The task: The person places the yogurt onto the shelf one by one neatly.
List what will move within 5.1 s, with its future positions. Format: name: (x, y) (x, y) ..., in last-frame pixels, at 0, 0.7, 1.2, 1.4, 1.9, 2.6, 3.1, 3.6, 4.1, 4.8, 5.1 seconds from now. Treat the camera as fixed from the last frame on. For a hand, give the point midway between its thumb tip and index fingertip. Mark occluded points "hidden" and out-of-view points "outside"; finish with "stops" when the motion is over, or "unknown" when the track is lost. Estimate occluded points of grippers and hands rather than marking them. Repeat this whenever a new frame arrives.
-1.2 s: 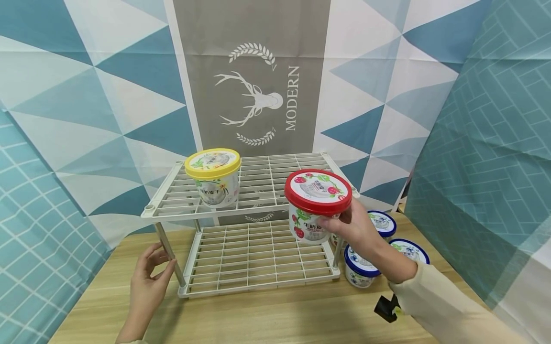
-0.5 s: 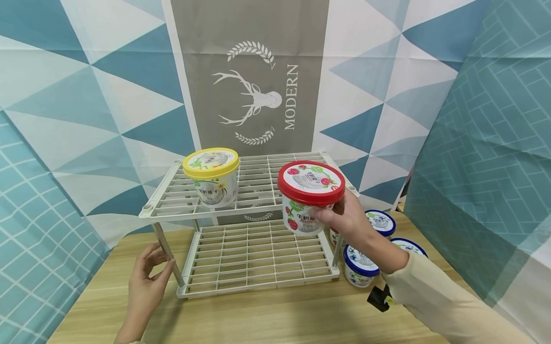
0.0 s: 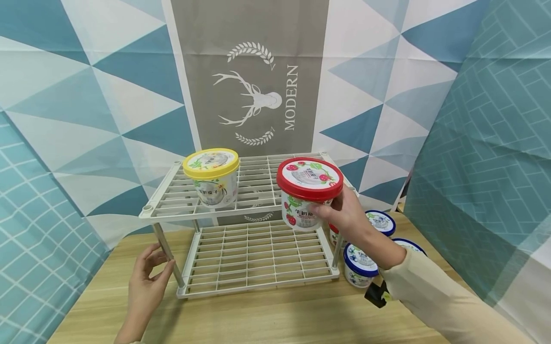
red-lidded yogurt cup: (307, 193) (303, 189) (299, 186) (298, 184) (296, 182) (293, 182) (289, 179) (286, 177) (286, 175) (285, 173) (282, 172)
right hand: (310, 193) (304, 189) (301, 185) (300, 184) (298, 182) (295, 178) (290, 177) (287, 175) (286, 173) (283, 171) (281, 170)

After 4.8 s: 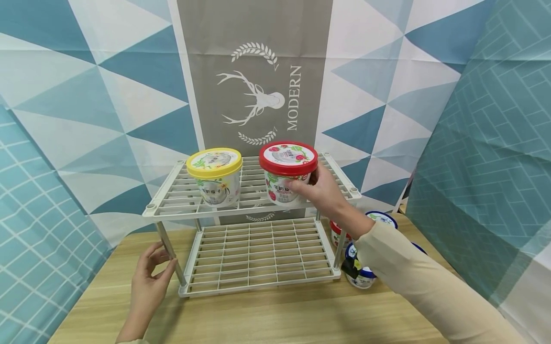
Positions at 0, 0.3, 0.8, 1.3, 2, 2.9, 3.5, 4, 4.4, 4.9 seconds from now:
red-lidded yogurt cup: (288, 173) (285, 172) (281, 171) (278, 172) (274, 172) (270, 175) stops
right hand: (286, 171) (284, 170) (278, 168) (275, 169) (271, 170) (268, 172) (269, 171) (270, 171) (270, 172) (287, 167)

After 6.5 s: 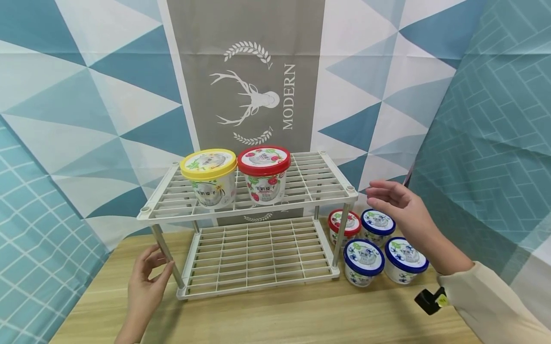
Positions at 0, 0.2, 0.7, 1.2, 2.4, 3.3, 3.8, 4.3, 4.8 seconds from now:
right hand: (367, 194) (371, 202) (377, 231) (380, 255) (376, 269) (369, 268) (366, 265) stops

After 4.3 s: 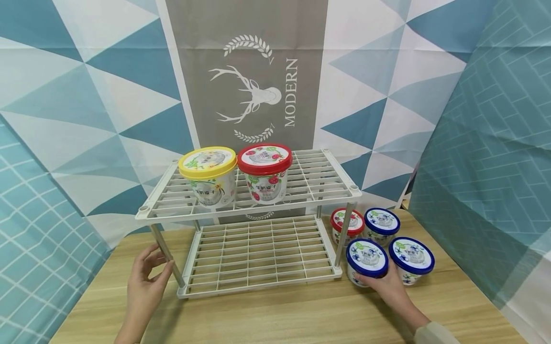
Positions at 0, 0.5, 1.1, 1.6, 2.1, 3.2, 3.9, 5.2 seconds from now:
blue-lidded yogurt cup: (366, 263) (366, 263) (367, 263) (371, 262) (373, 259) (378, 254) (381, 246) (386, 228)
right hand: (370, 265) (368, 264) (372, 266) (374, 265) (377, 262) (382, 254) (384, 245) (388, 224)

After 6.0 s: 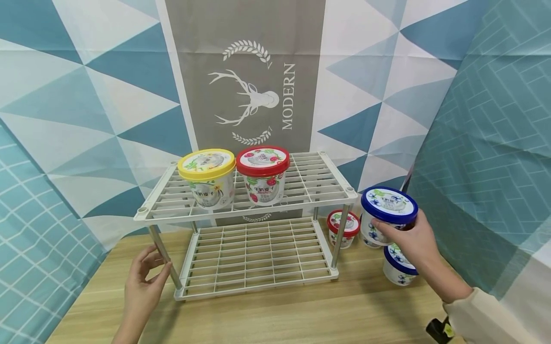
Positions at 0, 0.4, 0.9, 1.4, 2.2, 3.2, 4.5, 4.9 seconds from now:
blue-lidded yogurt cup: (387, 216) (388, 210) (388, 199) (387, 191) (387, 177) (366, 170) (338, 169) (334, 169)
right hand: (390, 213) (391, 206) (393, 195) (391, 185) (389, 171) (368, 163) (339, 162) (334, 162)

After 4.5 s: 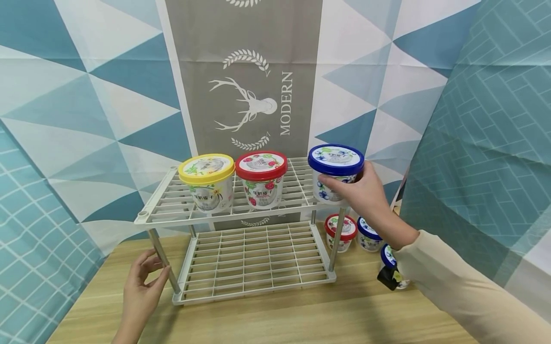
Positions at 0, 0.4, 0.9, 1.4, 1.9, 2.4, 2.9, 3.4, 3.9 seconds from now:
blue-lidded yogurt cup: (334, 173) (330, 173) (326, 173) (324, 173) (322, 173) stops

